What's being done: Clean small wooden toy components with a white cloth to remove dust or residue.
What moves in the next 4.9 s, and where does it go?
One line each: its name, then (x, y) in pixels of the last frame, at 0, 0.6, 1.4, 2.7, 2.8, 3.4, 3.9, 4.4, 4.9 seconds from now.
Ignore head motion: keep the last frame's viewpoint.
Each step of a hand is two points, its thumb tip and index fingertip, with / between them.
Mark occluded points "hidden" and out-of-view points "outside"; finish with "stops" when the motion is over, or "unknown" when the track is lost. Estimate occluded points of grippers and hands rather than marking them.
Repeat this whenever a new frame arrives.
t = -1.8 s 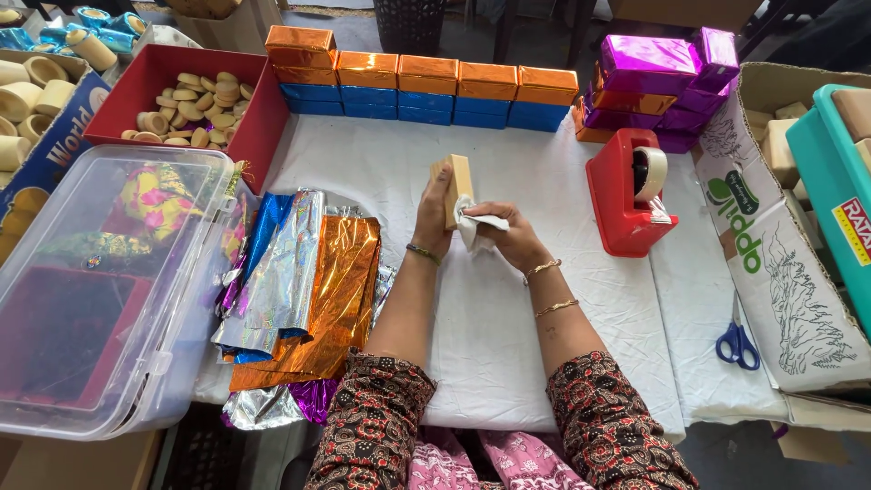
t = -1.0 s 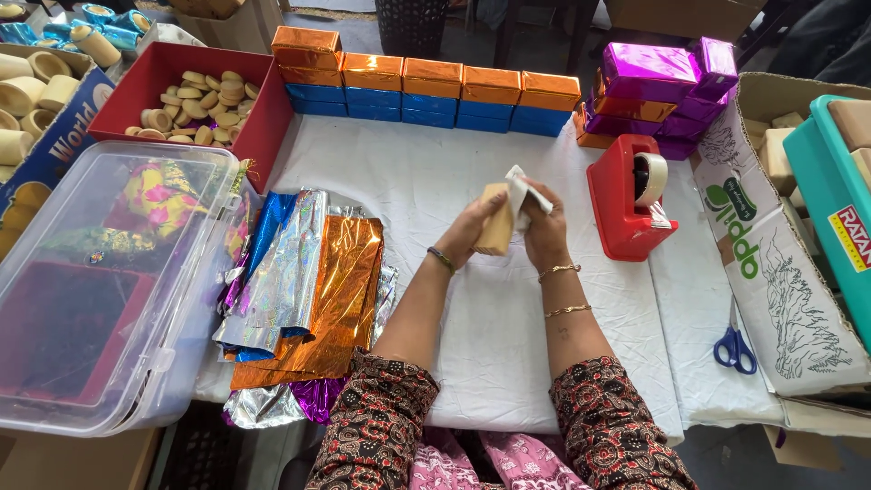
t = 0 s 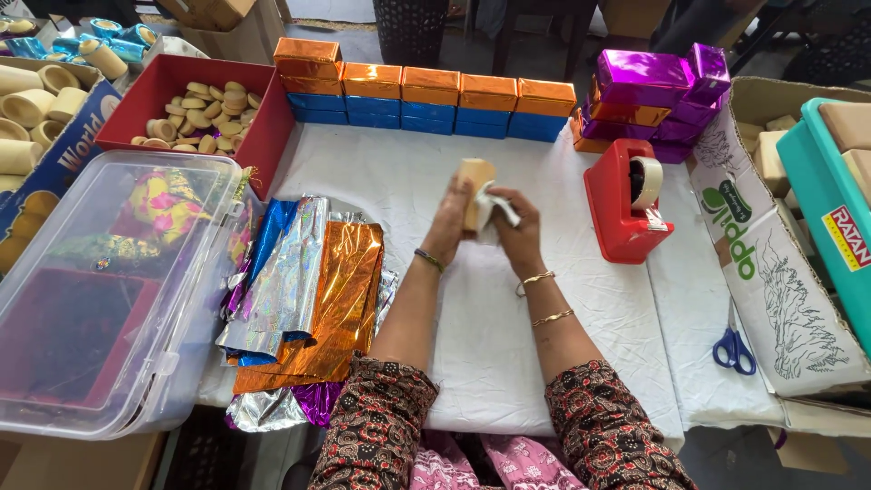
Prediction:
wooden box with swivel lid: (474, 195) (490, 201) (482, 189) (474, 203) (452, 195) (446, 195) (446, 197) (445, 196) (490, 224)
white cloth: (494, 208) (519, 198) (502, 197) (496, 202) (475, 210) (469, 214) (469, 216) (471, 220) (390, 415)
left hand: (466, 179)/(471, 167) (491, 189)/(483, 171) (487, 188)/(462, 160) (467, 181)/(466, 163) (439, 175)/(441, 163) (432, 173)/(440, 172) (432, 176)/(435, 170) (433, 175)/(432, 167) (493, 201)/(492, 190)
right hand: (485, 215)/(483, 196) (505, 206)/(503, 189) (512, 190)/(500, 179) (502, 200)/(495, 190) (471, 207)/(470, 198) (464, 220)/(460, 207) (463, 223)/(458, 211) (468, 225)/(462, 214) (452, 427)/(417, 402)

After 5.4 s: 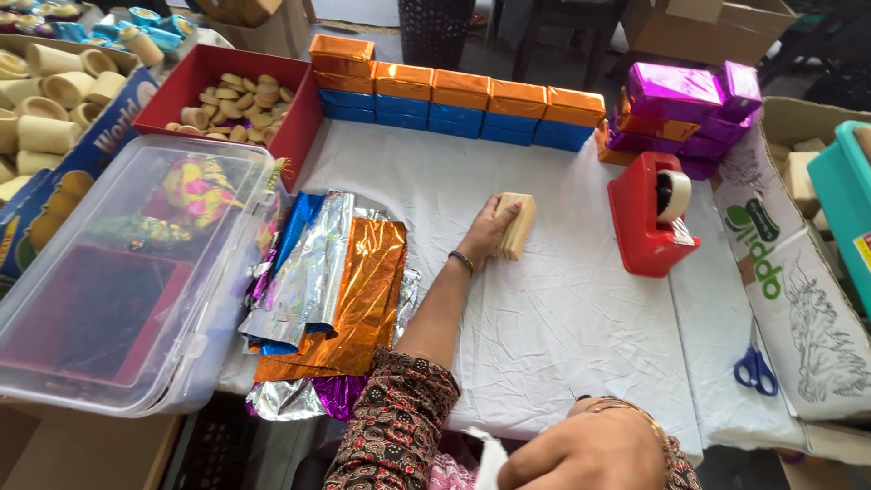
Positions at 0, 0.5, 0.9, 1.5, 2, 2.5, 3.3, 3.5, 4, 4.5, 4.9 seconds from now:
wooden box with swivel lid: (514, 225) (519, 217) (492, 208) (524, 226) (526, 220) (485, 199) (495, 208) (490, 206) stops
white cloth: (487, 459) (538, 456) (557, 458) (574, 461) (592, 465) (505, 197) (526, 223) (521, 226) stops
left hand: (518, 201)/(515, 196) (522, 193)/(515, 186) (490, 183)/(485, 175) (527, 202)/(521, 197) (523, 194)/(522, 190) (469, 183)/(471, 166) (494, 188)/(494, 184) (480, 183)/(482, 180) (473, 180)/(472, 176) (481, 183)/(483, 182) (488, 184)/(490, 183)
right hand: outside (608, 471)/(538, 484) outside (644, 474)/(627, 478) (624, 413)/(624, 413) (504, 202)/(499, 188) (516, 211)/(517, 203) (508, 219)/(510, 211) (507, 224)/(509, 215) (507, 221)/(510, 211) (511, 218)/(512, 205)

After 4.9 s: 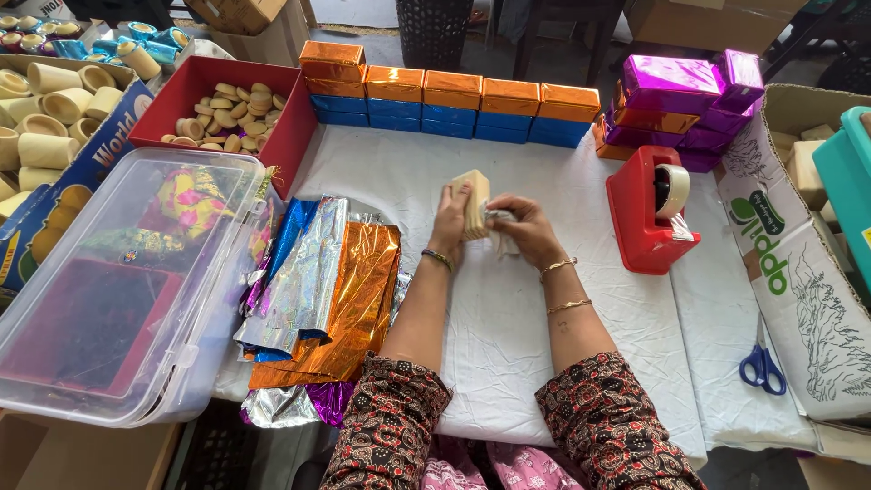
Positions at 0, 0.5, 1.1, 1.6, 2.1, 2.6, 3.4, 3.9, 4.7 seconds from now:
wooden box with swivel lid: (472, 203) (478, 206) (472, 206) (468, 204) (459, 204) (462, 202) (494, 218) (493, 220) (473, 206)
white cloth: (499, 227) (504, 222) (498, 233) (495, 231) (496, 237) (497, 237) (517, 210) (515, 207) (503, 226)
left hand: (470, 185)/(474, 184) (475, 186)/(478, 185) (465, 185)/(469, 184) (460, 184)/(462, 182) (453, 184)/(452, 181) (457, 185)/(453, 184) (486, 192)/(486, 183) (487, 193)/(487, 190) (476, 186)/(467, 174)
right hand: (493, 218)/(493, 205) (493, 214)/(495, 199) (489, 227)/(485, 213) (489, 223)/(484, 212) (486, 227)/(483, 217) (489, 225)/(486, 214) (506, 202)/(505, 193) (503, 205)/(502, 196) (494, 215)/(493, 206)

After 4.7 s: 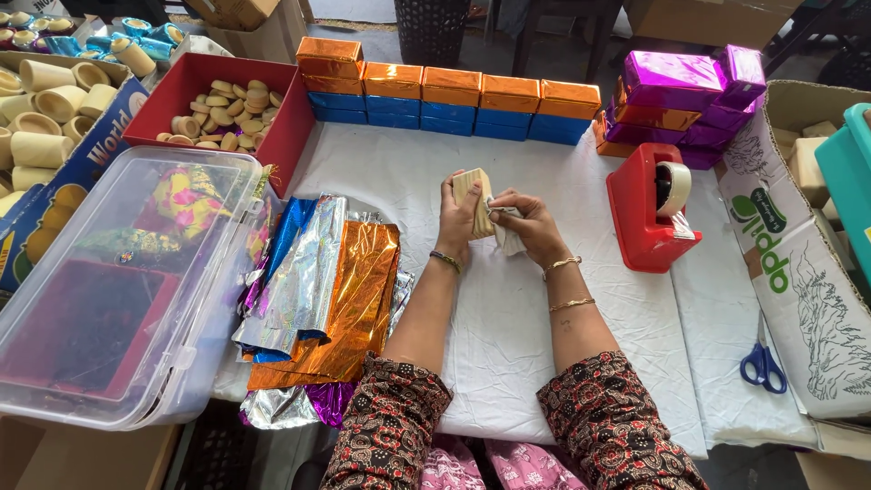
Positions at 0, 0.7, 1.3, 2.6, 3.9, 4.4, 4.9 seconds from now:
wooden box with swivel lid: (474, 203) (500, 214) (490, 207) (448, 194) (482, 214) (489, 224) (498, 212)
white cloth: (504, 223) (523, 194) (511, 210) (503, 195) (504, 200) (508, 199) (515, 198)
left hand: (477, 183)/(468, 171) (501, 192)/(498, 180) (492, 189)/(490, 175) (443, 171)/(438, 169) (479, 184)/(480, 170) (491, 191)/(498, 188) (483, 186)/(480, 175)
right hand: (495, 211)/(494, 203) (513, 194)/(514, 185) (506, 204)/(505, 197) (508, 191)/(495, 183) (495, 206)/(493, 198) (502, 200)/(499, 190) (515, 190)/(515, 177)

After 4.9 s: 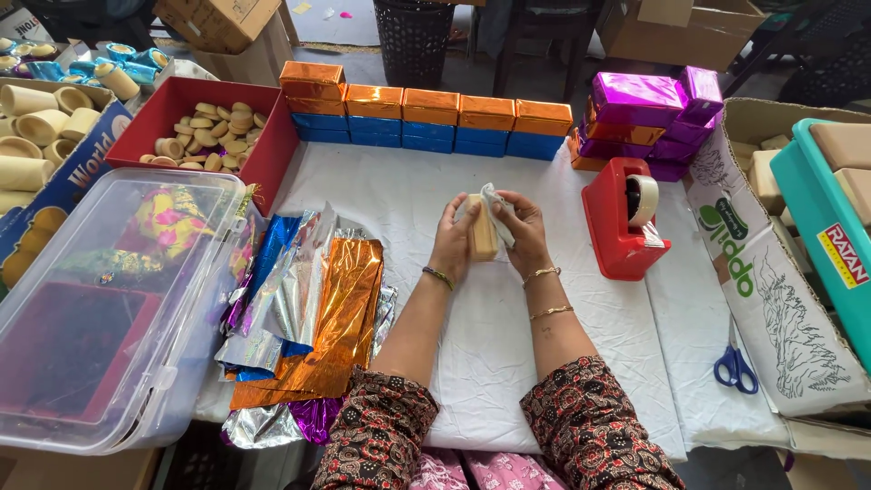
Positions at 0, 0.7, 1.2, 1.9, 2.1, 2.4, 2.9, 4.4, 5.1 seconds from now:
wooden box with swivel lid: (480, 227) (463, 217) (461, 219) (481, 232) (453, 216) (458, 214) (456, 213) (451, 192) (476, 180)
white cloth: (497, 214) (485, 224) (482, 234) (504, 204) (478, 234) (490, 216) (481, 215) (481, 213) (528, 197)
left hand: (466, 203)/(463, 191) (456, 198)/(456, 186) (451, 195)/(463, 193) (477, 204)/(490, 207) (449, 196)/(448, 195) (462, 198)/(462, 189) (443, 195)/(445, 185) (443, 190)/(420, 174) (446, 199)/(415, 170)
right hand: (496, 206)/(496, 194) (480, 216)/(475, 205) (480, 231)/(476, 223) (495, 209)/(493, 201) (471, 234)/(467, 224) (483, 214)/(480, 202) (475, 219)/(472, 206) (486, 194)/(469, 191) (519, 186)/(512, 194)

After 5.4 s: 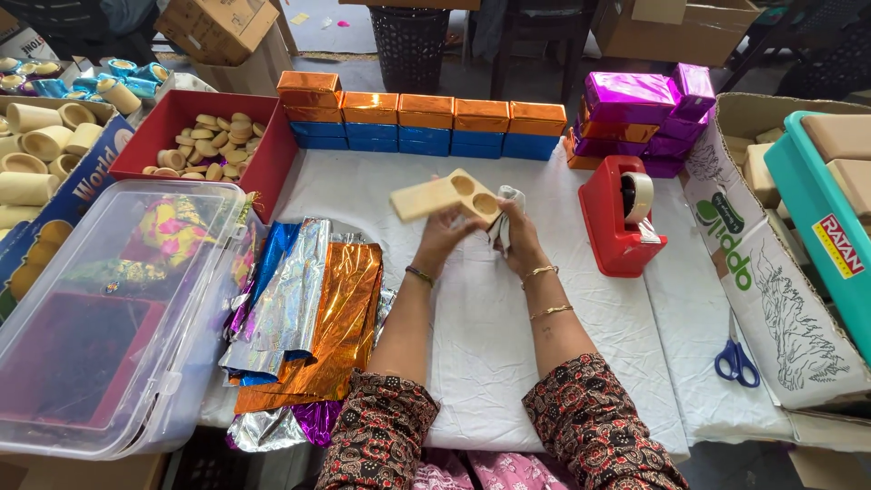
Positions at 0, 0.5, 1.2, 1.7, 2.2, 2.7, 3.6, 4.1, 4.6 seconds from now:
wooden box with swivel lid: (456, 196) (427, 217) (438, 208) (446, 210) (447, 209) (448, 211) (482, 225) (486, 232) (474, 222)
white cloth: (506, 208) (477, 224) (461, 222) (474, 221) (471, 225) hidden hidden hidden hidden
left hand: (478, 228)/(440, 184) (427, 200)/(428, 187) (450, 198)/(447, 197) (463, 200)/(461, 200) (472, 207)/(453, 202) (472, 209)/(453, 201) (496, 231)/(465, 196) (497, 238)/(466, 199) (495, 228)/(460, 202)
right hand: (504, 199)/(495, 206) (466, 212)/(460, 218) (467, 227)/(456, 213) (468, 221)/(466, 217) (466, 224)/(463, 221) (467, 228)/(463, 222) (487, 216)/(481, 207) (483, 223)/(476, 216) (479, 220)/(469, 215)

